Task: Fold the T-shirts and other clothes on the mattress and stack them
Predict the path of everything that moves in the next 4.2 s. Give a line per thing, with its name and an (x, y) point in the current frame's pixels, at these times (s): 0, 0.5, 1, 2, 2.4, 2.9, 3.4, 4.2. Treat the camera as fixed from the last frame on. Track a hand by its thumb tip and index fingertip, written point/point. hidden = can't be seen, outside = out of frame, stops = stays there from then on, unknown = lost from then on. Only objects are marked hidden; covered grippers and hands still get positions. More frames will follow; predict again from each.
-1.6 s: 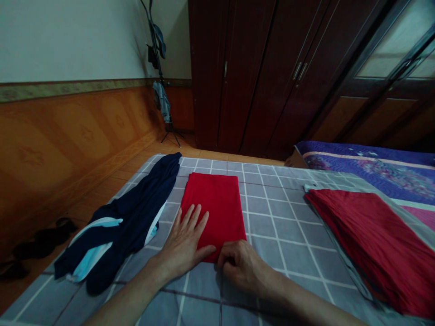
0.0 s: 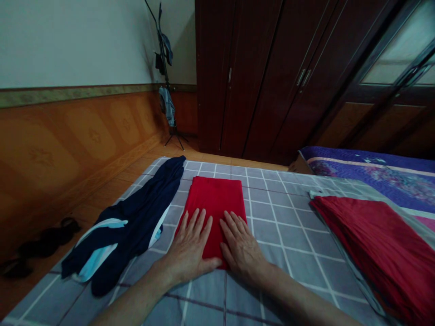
folded red T-shirt: (214, 216) (214, 216) (214, 216) (213, 218) (211, 221) (322, 236) (429, 271) (417, 265)
left hand: (218, 261)/(212, 219) (241, 276)/(233, 219) (230, 235)/(225, 208) (195, 193)/(188, 191) (201, 194)/(196, 195) (287, 189)/(275, 176) (382, 234)/(359, 218) (396, 271)/(369, 230)
right hand: (228, 244)/(220, 221) (226, 242)/(222, 219) (221, 245)/(221, 221) (245, 216)/(250, 220) (241, 234)/(239, 228) (386, 239)/(377, 230) outside outside

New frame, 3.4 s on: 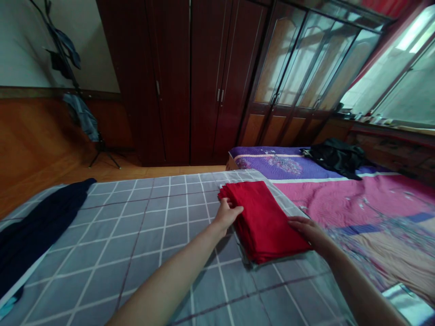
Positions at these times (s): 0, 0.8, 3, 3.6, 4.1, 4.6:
folded red T-shirt: (264, 217) (264, 216) (256, 207) stops
navy T-shirt with light blue stripes: (35, 231) (35, 231) outside (119, 225) (133, 204) (144, 218)
left hand: (242, 203)/(234, 196) (250, 225)/(240, 202) outside (144, 246)/(148, 216) (109, 212)/(112, 225) (136, 231)/(135, 216)

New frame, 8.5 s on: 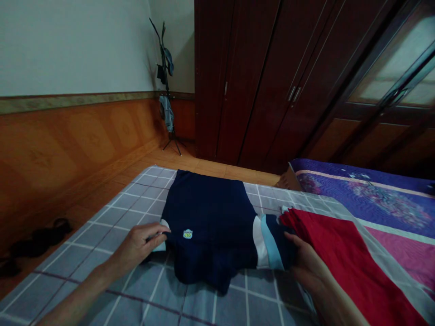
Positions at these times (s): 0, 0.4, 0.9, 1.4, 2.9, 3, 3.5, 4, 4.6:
navy T-shirt with light blue stripes: (212, 224) (209, 237) (209, 247) (207, 254) (207, 224) (207, 224) (210, 223) (211, 220) (214, 220)
left hand: (167, 235)/(172, 235) (157, 255)/(154, 266) (160, 291)/(171, 298) (171, 231)/(178, 225) (177, 175)/(178, 173) (176, 174)/(178, 173) (176, 175)/(178, 173) (175, 173)/(178, 172) (179, 174)/(180, 174)
right hand: (279, 234)/(275, 228) (282, 254)/(277, 247) (293, 274)/(293, 272) unknown

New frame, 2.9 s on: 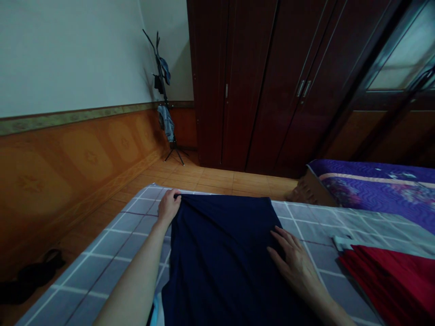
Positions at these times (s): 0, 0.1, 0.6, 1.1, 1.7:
navy T-shirt with light blue stripes: (224, 267) (225, 268) (229, 267) (230, 262) (234, 262)
right hand: (271, 246)/(270, 232) (274, 244)/(275, 230) (268, 205)/(271, 206) (278, 200)/(277, 202) (281, 200)/(280, 201)

